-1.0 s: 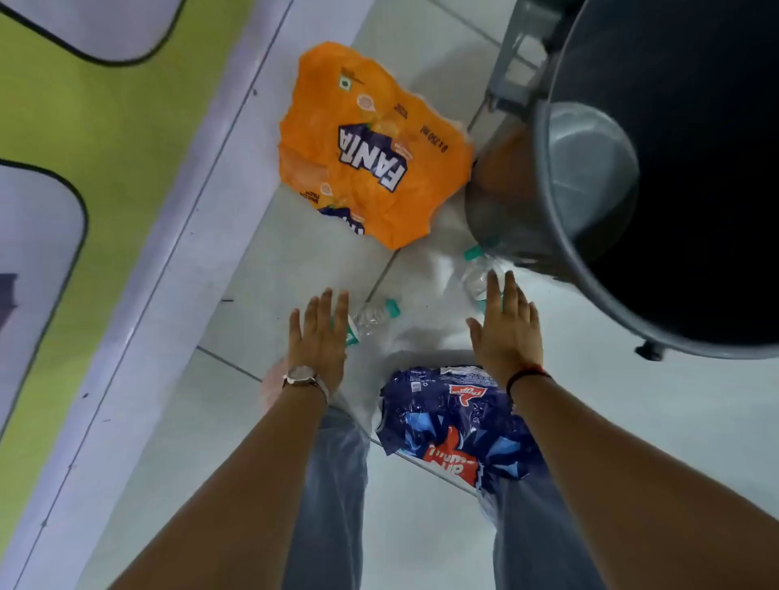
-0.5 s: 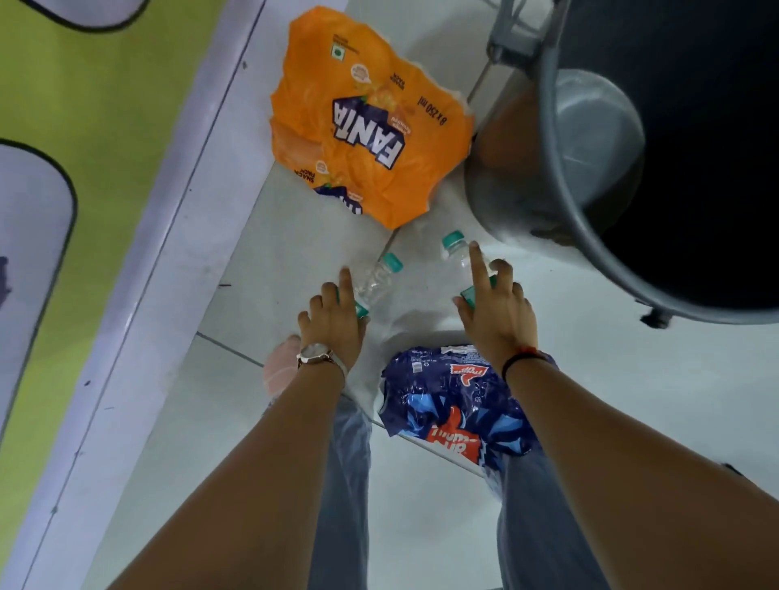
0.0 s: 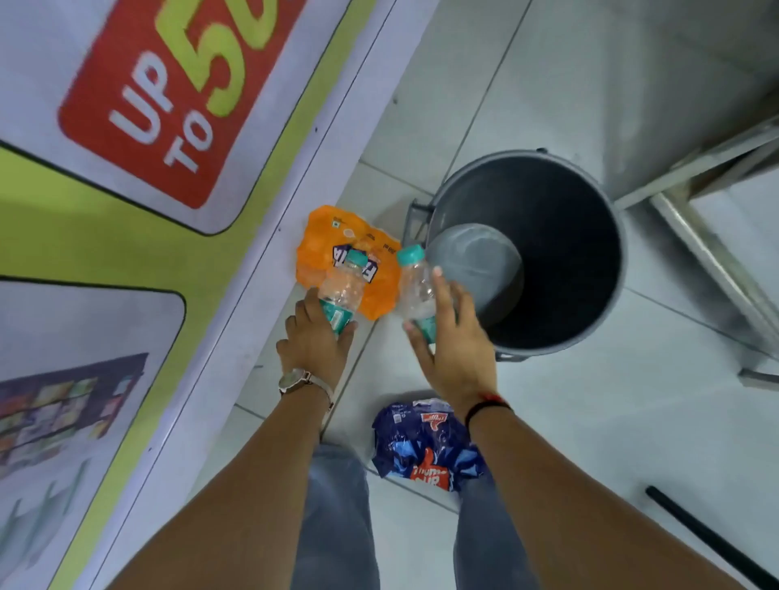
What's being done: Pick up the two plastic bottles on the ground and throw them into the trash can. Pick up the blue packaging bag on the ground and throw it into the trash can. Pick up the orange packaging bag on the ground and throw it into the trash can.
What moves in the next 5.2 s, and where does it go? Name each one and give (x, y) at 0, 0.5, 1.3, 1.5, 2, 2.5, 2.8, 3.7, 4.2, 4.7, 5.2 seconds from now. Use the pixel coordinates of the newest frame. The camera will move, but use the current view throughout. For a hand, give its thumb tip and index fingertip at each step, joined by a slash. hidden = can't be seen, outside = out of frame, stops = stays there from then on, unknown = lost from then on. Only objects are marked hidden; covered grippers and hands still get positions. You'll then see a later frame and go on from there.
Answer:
clear plastic bottle with teal cap: (342, 293) (468, 202) (482, 302) (482, 302) (482, 302) (482, 302) (482, 302) (482, 302) (482, 302) hidden hidden
clear plastic bottle with teal cap: (419, 293) (520, 278) (466, 278) (466, 278) (466, 278) (466, 278) (466, 278) (466, 278) (466, 278) hidden hidden
blue Thums Up packaging bag: (425, 443) (425, 443) (425, 443) (425, 443) (425, 388) (429, 373) (425, 366) (356, 265) (311, 229) (492, 190) (488, 261)
orange Fanta packaging bag: (347, 259) (347, 259) (347, 259) (347, 259) (347, 259) (347, 259) (347, 259) (358, 229) (293, 187) (467, 100) (483, 206)
left hand: (352, 321)/(311, 287) (490, 234)/(450, 187) (405, 373)/(384, 336) (407, 403)/(397, 362) (400, 460)/(417, 400) (393, 398)/(410, 358) (382, 390)/(393, 373) (328, 292)/(341, 251) (291, 263)/(295, 231) (440, 208)/(456, 173) (457, 315)/(477, 253)
right hand: (405, 319)/(431, 269) (541, 289)/(570, 234) (475, 454)/(466, 405) (471, 428)/(466, 388) (468, 376)/(468, 347) (427, 418)/(440, 377) (436, 401)/(433, 386) (365, 303)/(370, 266) (328, 255)/(326, 230) (517, 268)/(505, 234) (493, 306)/(493, 266)

